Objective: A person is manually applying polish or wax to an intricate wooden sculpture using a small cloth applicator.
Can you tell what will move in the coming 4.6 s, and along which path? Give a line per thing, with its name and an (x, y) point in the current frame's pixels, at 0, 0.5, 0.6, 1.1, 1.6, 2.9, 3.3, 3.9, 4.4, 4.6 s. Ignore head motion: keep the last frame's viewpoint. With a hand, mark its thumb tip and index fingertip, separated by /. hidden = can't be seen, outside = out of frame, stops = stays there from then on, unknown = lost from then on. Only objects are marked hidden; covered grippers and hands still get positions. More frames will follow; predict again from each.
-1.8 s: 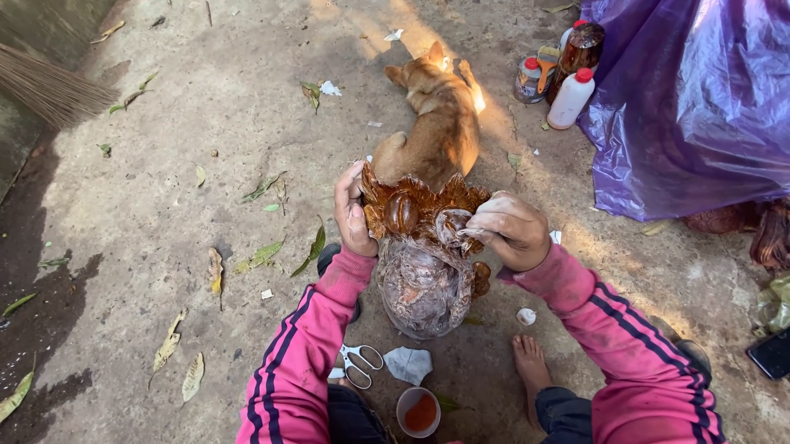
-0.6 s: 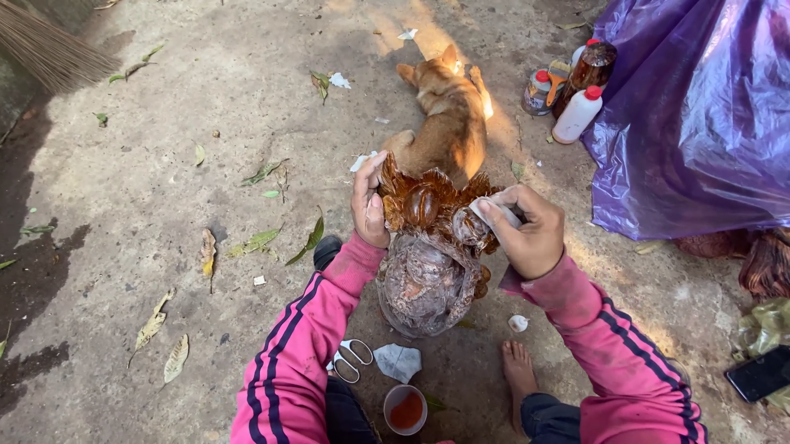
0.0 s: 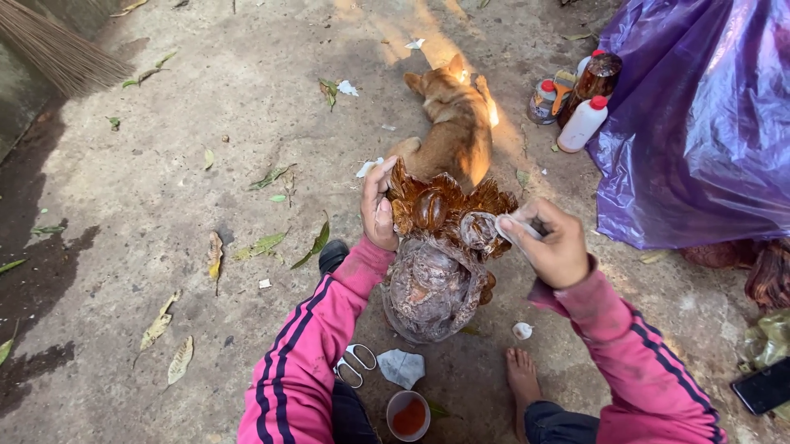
small folded grey cloth: (516, 228) (504, 217) (505, 227) (503, 240) (507, 237) (515, 225) (518, 224) (495, 215) (497, 230) (494, 229)
right hand: (503, 224)/(513, 225) (489, 207)/(500, 210) (489, 218)/(497, 223) (488, 235)/(500, 241) (494, 232)/(502, 233) (505, 226)/(513, 223) (503, 219)/(515, 218) (484, 208)/(490, 212) (489, 223)/(495, 232) (488, 221)/(490, 230)

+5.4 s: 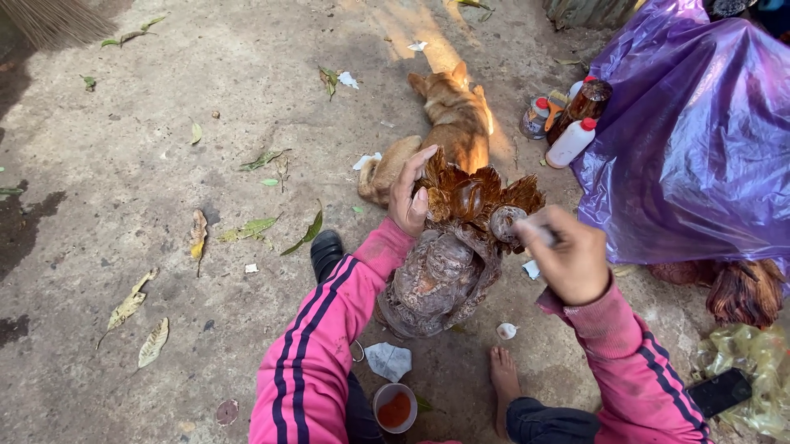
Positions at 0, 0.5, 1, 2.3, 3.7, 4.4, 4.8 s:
carved wooden sculpture: (454, 245) (454, 246) (459, 246) (461, 246) (466, 245) (479, 245) (485, 246)
small folded grey cloth: (532, 232) (532, 222) (528, 223) (512, 227) (503, 225) (541, 231) (530, 250)
right hand: (523, 225)/(526, 228) (536, 226)/(531, 221) (529, 225)/(527, 221) (512, 226)/(510, 227) (505, 228)/(504, 228) (543, 232)/(540, 228) (534, 254)/(531, 250)

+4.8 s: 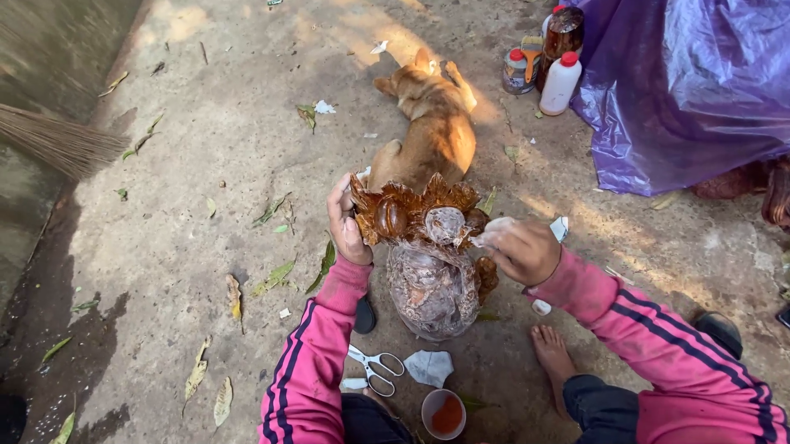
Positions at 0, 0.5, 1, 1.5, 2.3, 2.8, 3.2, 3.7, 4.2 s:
small folded grey cloth: (481, 239) (491, 245) (493, 246) (483, 258) (487, 260) (479, 262) (489, 252) stops
right hand: (487, 242)/(482, 239) (476, 239)/(489, 242) (481, 240)/(493, 243) (472, 253)/(481, 254) (474, 252)/(481, 255) (467, 255)/(481, 258) (480, 244)/(483, 253) (471, 247)/(474, 250) (471, 247)/(476, 250)

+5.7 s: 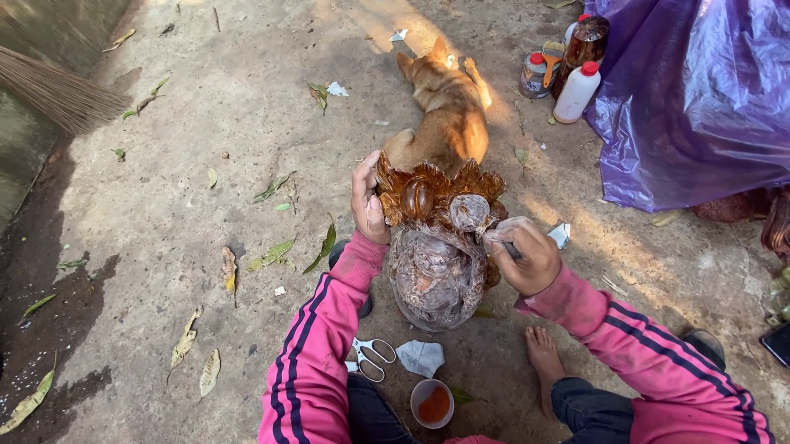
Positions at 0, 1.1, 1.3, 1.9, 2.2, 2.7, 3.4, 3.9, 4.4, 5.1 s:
small folded grey cloth: (500, 242) (513, 230) (519, 229) (514, 226) (509, 229) (515, 225) (506, 213) (516, 218) (512, 217) (507, 221)
right hand: (489, 237)/(493, 238) (502, 224)/(508, 227) (506, 222)/(513, 224) (504, 227)/(507, 216) (500, 227)/(502, 218) (505, 225)/(507, 217) (506, 223)/(498, 218) (507, 219)/(506, 213) (517, 224)/(507, 216) (513, 227)/(505, 220)

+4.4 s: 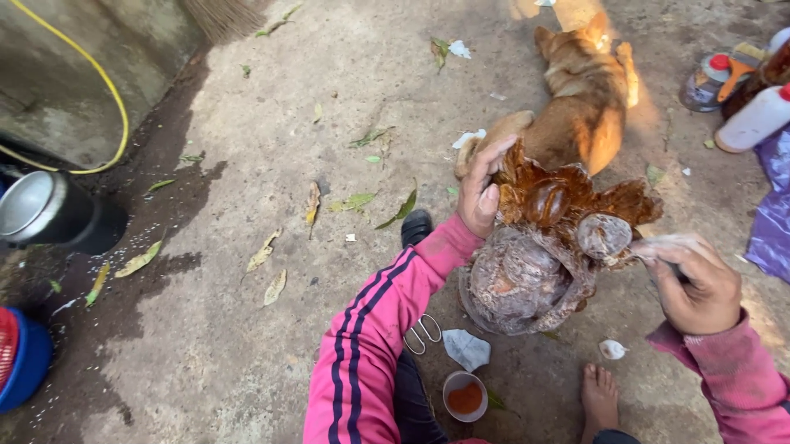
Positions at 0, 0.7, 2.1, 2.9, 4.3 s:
carved wooden sculpture: (544, 242) (541, 244) (548, 248) (548, 251) (525, 249)
small folded grey cloth: (647, 253) (639, 256) (638, 256) (655, 273) (609, 283)
left hand: (500, 184)/(511, 141) (491, 188)/(510, 143) (489, 192)/(510, 139) (484, 188)/(504, 136) (485, 195)/(503, 141)
right hand: (649, 263)/(641, 251) (644, 265)/(638, 255) (642, 255)/(632, 253) (642, 267)/(647, 264) (592, 276)/(605, 271)

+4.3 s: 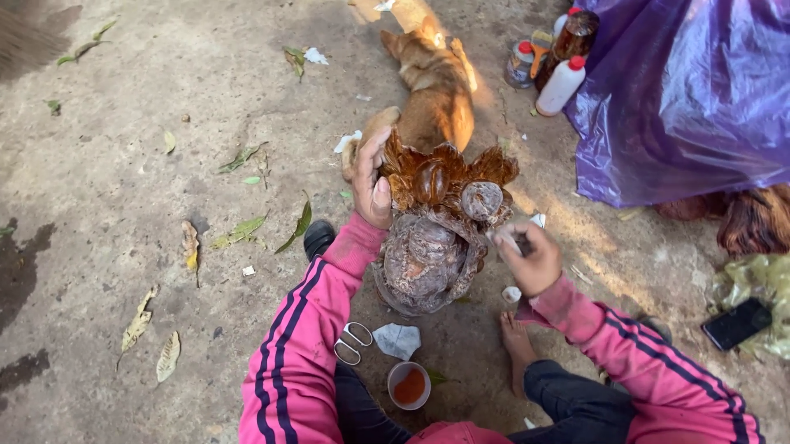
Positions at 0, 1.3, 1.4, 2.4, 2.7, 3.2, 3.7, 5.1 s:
small folded grey cloth: (505, 238) (501, 233) (495, 235) (491, 236) (482, 239) stops
right hand: (491, 237)/(499, 229) (497, 233)/(496, 241) (496, 239)/(494, 242) (497, 238)/(500, 246) (492, 240)/(486, 243) (493, 245)/(489, 248) (487, 242)/(484, 245) (482, 253)/(476, 250)

